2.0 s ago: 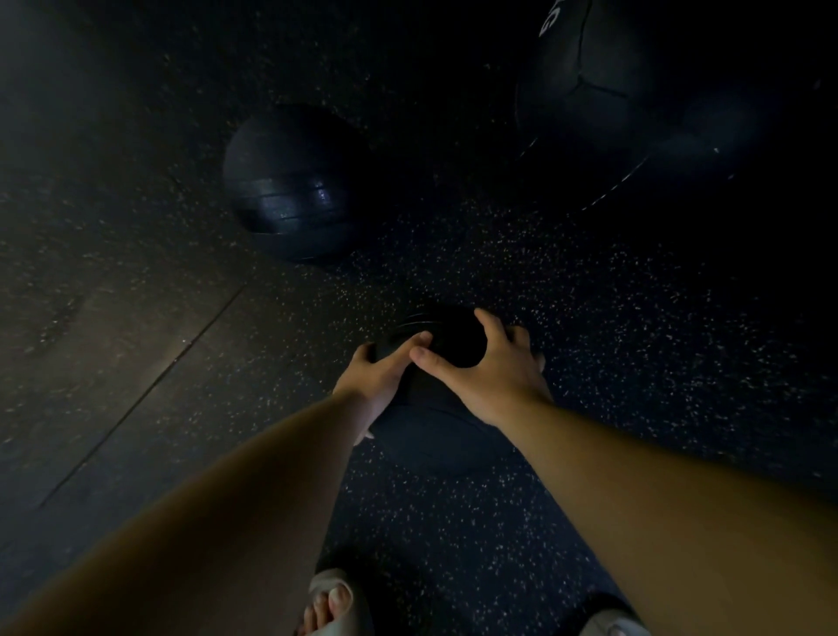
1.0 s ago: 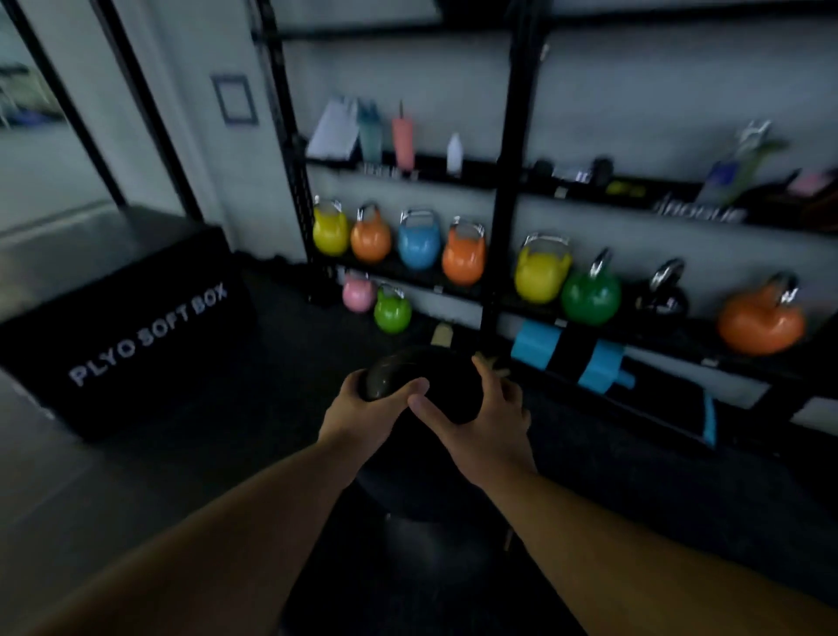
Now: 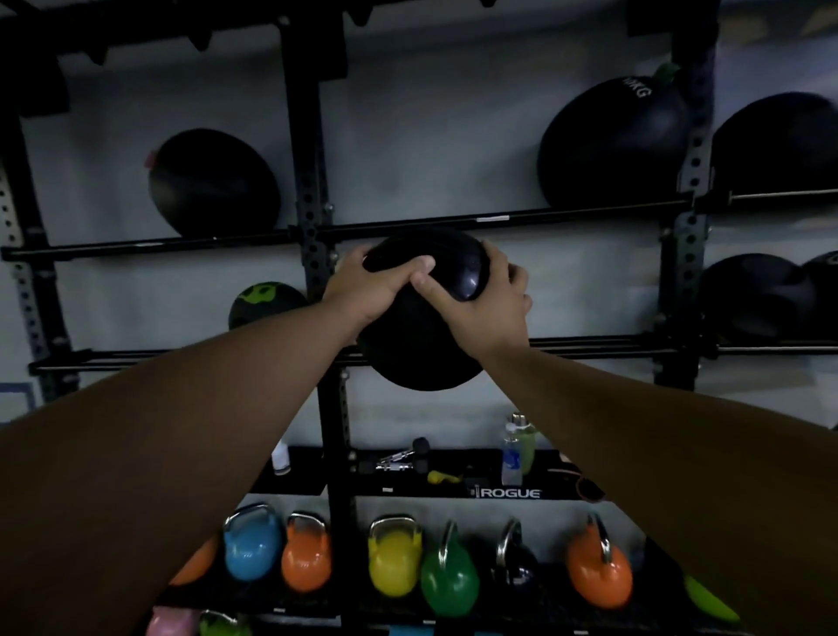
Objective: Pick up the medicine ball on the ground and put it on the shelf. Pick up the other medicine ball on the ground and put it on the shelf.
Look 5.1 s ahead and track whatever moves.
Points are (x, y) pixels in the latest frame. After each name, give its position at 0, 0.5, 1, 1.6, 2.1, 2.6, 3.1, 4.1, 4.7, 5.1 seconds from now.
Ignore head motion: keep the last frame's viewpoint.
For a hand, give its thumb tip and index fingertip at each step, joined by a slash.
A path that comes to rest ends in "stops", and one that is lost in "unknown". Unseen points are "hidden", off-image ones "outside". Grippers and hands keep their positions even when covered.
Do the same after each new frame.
small matte black medicine ball: (426, 309) (402, 310) (383, 332) (382, 327) stops
left hand: (431, 253)/(391, 242) (411, 280)/(378, 272) (368, 320)/(358, 310) (367, 328)/(355, 318) (240, 437)/(216, 427) outside unknown
right hand: (417, 272)/(477, 240) (405, 289)/(431, 272) (375, 324)/(387, 298) (363, 334)/(367, 313) (298, 432)/(312, 411) (114, 629)/(160, 580) outside unknown

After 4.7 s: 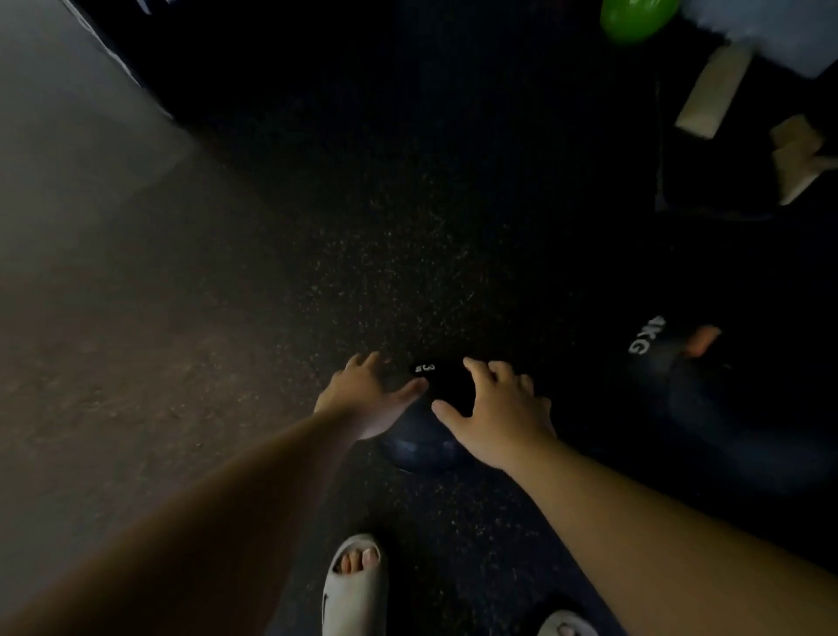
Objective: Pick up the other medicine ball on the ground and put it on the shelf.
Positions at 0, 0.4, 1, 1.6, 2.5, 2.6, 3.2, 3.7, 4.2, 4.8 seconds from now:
small glossy black 3 kg medicine ball: (431, 416) (425, 414) (425, 396) outside hidden hidden hidden hidden hidden hidden
left hand: (426, 376)/(377, 348) (422, 373)/(385, 375) (415, 346)/(383, 344) unknown
right hand: (437, 395)/(469, 352) (407, 413)/(453, 362) (405, 399)/(460, 339) unknown

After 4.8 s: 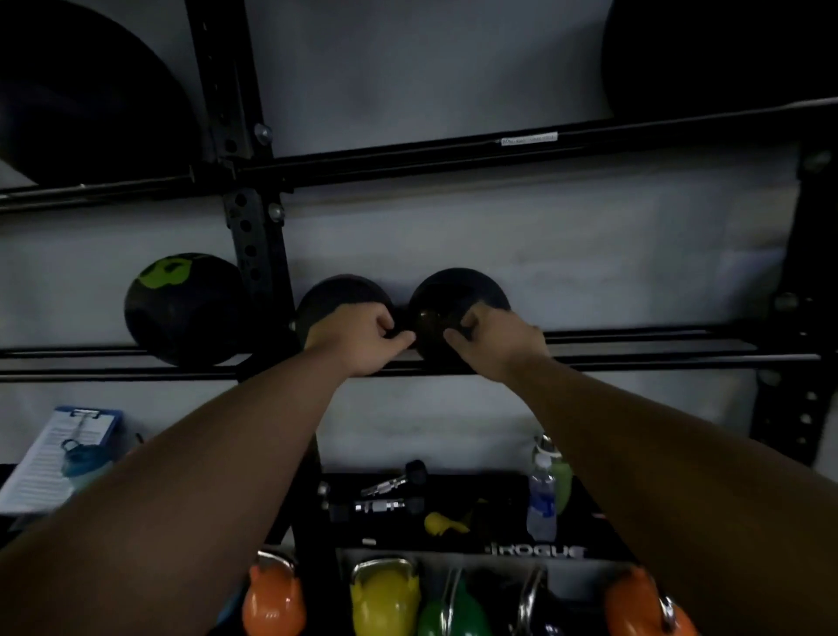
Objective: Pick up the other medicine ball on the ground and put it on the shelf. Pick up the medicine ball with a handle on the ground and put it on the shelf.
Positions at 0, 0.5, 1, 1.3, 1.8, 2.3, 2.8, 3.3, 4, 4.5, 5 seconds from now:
left hand: (418, 333)/(397, 331) (300, 523)/(273, 490) outside unknown
right hand: (446, 328)/(465, 324) (368, 508)/(411, 509) outside unknown

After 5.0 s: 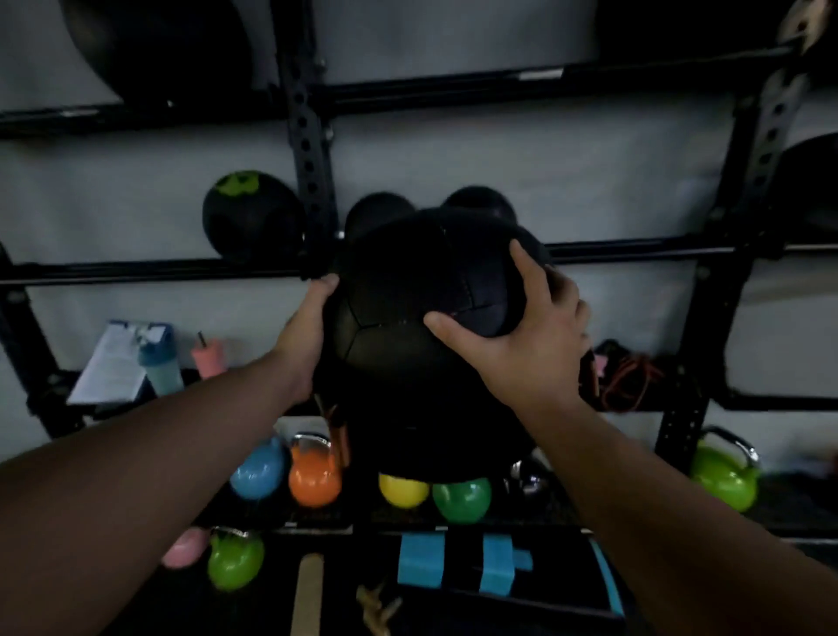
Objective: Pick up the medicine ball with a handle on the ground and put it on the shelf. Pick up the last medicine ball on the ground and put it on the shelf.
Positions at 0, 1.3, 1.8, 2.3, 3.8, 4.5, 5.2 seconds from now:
large black 4 kg medicine ball with orange handles: (445, 345) (603, 183) (605, 185) (612, 178) hidden hidden hidden
left hand: (337, 278)/(362, 296) (615, 132)/(580, 123) (637, 158)/(603, 123) (640, 186)/(611, 143) outside outside (817, 572)/(765, 559)
right hand: (438, 314)/(521, 239) (628, 106)/(628, 116) (634, 111)/(628, 121) (674, 164)/(690, 155) outside outside outside

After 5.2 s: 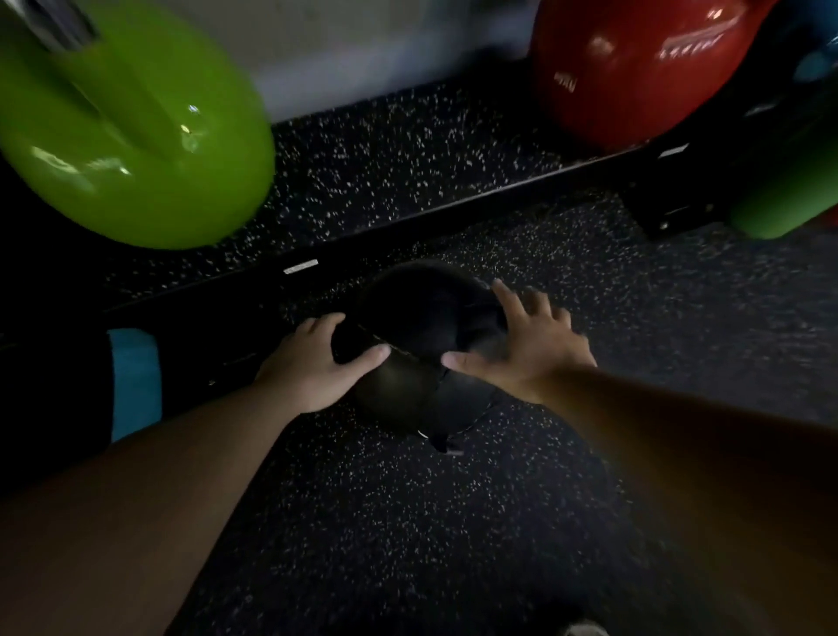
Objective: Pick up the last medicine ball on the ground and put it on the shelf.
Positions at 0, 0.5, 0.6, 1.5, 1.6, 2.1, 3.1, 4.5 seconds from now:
black stitched 2 kg medicine ball: (422, 350) (428, 347) (428, 347) (514, 353) (630, 242) hidden hidden hidden
left hand: (389, 343)/(343, 311) (398, 294)/(371, 295) (386, 287)/(368, 302) (397, 162)/(355, 234) unknown
right hand: (444, 355)/(498, 277) (434, 350)/(483, 274) (434, 352)/(487, 276) (727, 472)/(828, 128) unknown

